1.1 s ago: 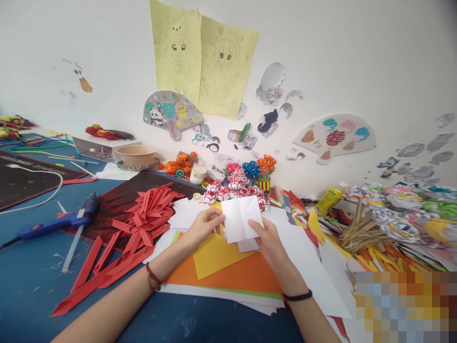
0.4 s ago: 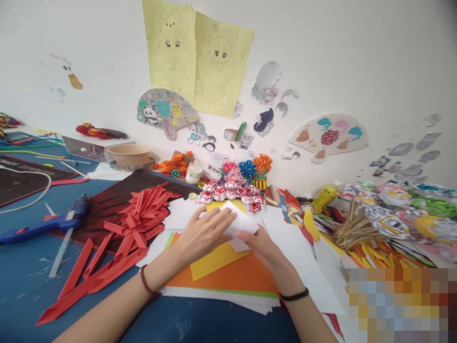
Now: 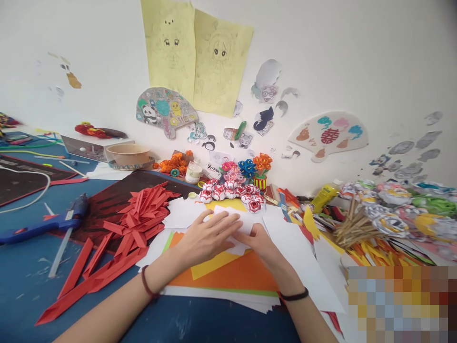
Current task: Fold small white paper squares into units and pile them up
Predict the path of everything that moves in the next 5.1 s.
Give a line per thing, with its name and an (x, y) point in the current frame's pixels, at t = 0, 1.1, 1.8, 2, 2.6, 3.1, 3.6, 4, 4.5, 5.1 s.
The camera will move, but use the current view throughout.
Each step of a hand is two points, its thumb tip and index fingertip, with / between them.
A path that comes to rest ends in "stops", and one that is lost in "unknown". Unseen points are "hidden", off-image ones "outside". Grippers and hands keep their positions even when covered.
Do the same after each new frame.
small white paper square: (239, 223) (232, 241) (250, 229) (244, 230) (230, 242) (225, 239) (216, 217) (231, 242) (229, 256) (239, 236)
left hand: (234, 241)/(241, 224) (229, 229)/(231, 238) (220, 230)/(218, 237) (222, 219)/(224, 224) (229, 222)/(223, 228) (228, 223)/(219, 228) (214, 207)/(211, 207) (232, 232)/(229, 234) (230, 238)/(225, 244) (228, 225)/(229, 231)
right hand: (234, 232)/(229, 225) (239, 225)/(240, 230) (259, 215)/(260, 220) (256, 216)/(257, 221) (234, 231)/(231, 232) (235, 235)/(235, 241) (238, 223)/(236, 227) (236, 226)/(234, 230) (233, 230)/(235, 238) (248, 219)/(249, 226)

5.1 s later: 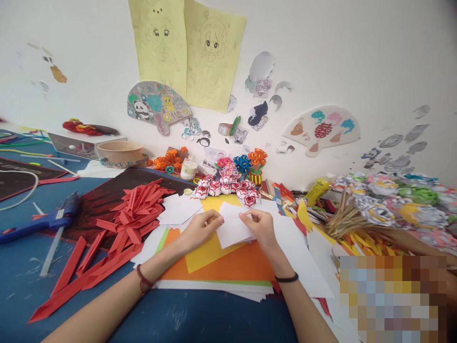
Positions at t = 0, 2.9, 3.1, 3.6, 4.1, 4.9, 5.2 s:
small white paper square: (234, 230) (224, 213) (225, 213) (227, 218) (216, 232) (226, 220) (222, 234)
left hand: (222, 220)/(224, 226) (225, 231)/(223, 206) (226, 231)/(223, 205) (218, 219)/(221, 203) (215, 209)/(216, 210) (219, 216)/(219, 216) (222, 221)/(224, 227)
right hand: (242, 214)/(244, 220) (267, 271)/(262, 258) (240, 213)/(247, 198) (230, 216)/(227, 213) (223, 231)/(219, 224) (232, 216)/(233, 211) (231, 218)/(231, 224)

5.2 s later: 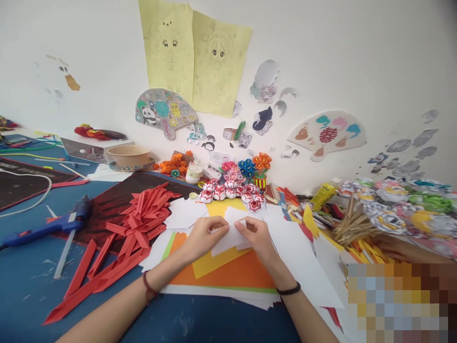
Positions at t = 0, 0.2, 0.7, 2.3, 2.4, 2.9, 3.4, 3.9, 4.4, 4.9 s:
small white paper square: (228, 239) (231, 248) (255, 226) (225, 239) (224, 236) (223, 223) (227, 219) (232, 223) (238, 230) (233, 227)
left hand: (228, 226)/(230, 232) (228, 233)/(227, 241) (223, 233)/(220, 244) (228, 226)/(222, 229) (226, 223)/(220, 226) (221, 214)/(220, 217) (225, 218)/(221, 219) (228, 224)/(226, 224) (229, 218)/(229, 216) (223, 215)/(225, 220)
right hand: (238, 223)/(237, 229) (238, 224)/(243, 236) (264, 210)/(265, 219) (237, 239)/(239, 244) (239, 241)/(241, 246) (239, 226)/(237, 238) (247, 223)/(242, 217) (247, 223)/(246, 211) (247, 218)/(246, 222) (244, 220)/(238, 218)

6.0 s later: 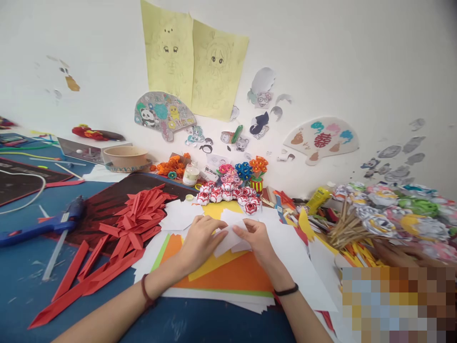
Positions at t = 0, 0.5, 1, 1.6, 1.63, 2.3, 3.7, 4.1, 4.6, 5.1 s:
small white paper square: (230, 236) (226, 245) (234, 232) (239, 225) (237, 225) (223, 241) (229, 230) (231, 245) (237, 238) (245, 231)
left hand: (226, 231)/(226, 228) (225, 231)/(225, 239) (217, 232)/(219, 238) (218, 219)/(219, 220) (219, 219)/(220, 218) (224, 225)/(220, 233) (226, 226)/(222, 225) (229, 236)/(227, 242) (226, 239)/(222, 245) (222, 225)/(224, 229)
right hand: (236, 226)/(235, 226) (232, 227)/(230, 230) (243, 219)/(242, 223) (252, 214)/(250, 218) (250, 215)/(248, 219) (229, 234)/(227, 239) (240, 221)/(237, 224) (237, 227)/(237, 233) (244, 222)/(244, 230) (256, 215)/(257, 224)

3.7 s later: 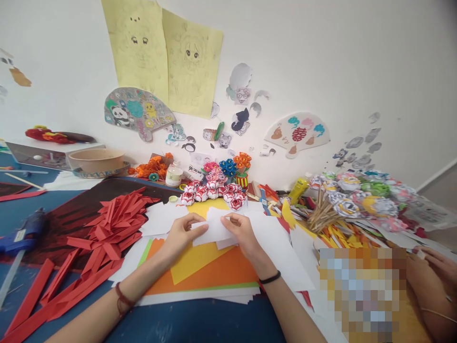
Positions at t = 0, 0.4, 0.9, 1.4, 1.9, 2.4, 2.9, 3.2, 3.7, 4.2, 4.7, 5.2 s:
small white paper square: (213, 229) (215, 243) (221, 236) (229, 228) (208, 233) (206, 235) (208, 239) (187, 212) (207, 238) (190, 214) (209, 223) (214, 230)
left hand: (209, 225)/(206, 225) (213, 235)/(212, 241) (210, 238)/(206, 244) (205, 225)/(208, 228) (208, 227)/(207, 226) (210, 227)/(209, 220) (213, 232)/(209, 227) (193, 211)/(188, 209) (211, 229)/(206, 228) (189, 208)/(188, 207) (199, 220)/(199, 213) (207, 230)/(212, 225)
right hand: (223, 218)/(221, 222) (221, 225)/(221, 231) (227, 219)/(228, 226) (239, 211)/(241, 220) (222, 222)/(220, 228) (217, 232)/(216, 236) (220, 235)/(221, 241) (225, 233)/(225, 238) (218, 233)/(219, 239) (220, 227)/(218, 233) (221, 221)/(226, 232) (224, 220)/(231, 234)

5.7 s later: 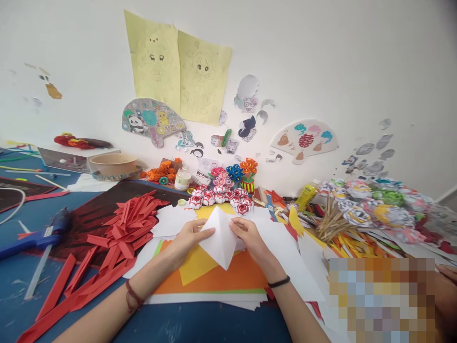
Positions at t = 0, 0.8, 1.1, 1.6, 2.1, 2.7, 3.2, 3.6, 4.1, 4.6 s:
small white paper square: (221, 237) (212, 267) (211, 268) (215, 264) (216, 258) (217, 258) (218, 253) (215, 258) (217, 258) (220, 248)
left hand: (217, 228)/(221, 227) (218, 235)/(218, 238) (217, 238)/(220, 243) (218, 233)/(219, 237) (213, 233)/(213, 235) (212, 233)/(212, 236) (212, 232)/(212, 235) (215, 234)/(214, 233) (216, 234)/(212, 239) (215, 231)/(211, 237)
right hand: (230, 224)/(227, 225) (222, 239)/(219, 242) (221, 241)/(218, 245) (222, 235)/(219, 238) (222, 237)/(221, 238) (222, 237)/(221, 239) (222, 235)/(222, 238) (221, 237)/(222, 235) (221, 238)/(223, 241) (224, 233)/(224, 237)

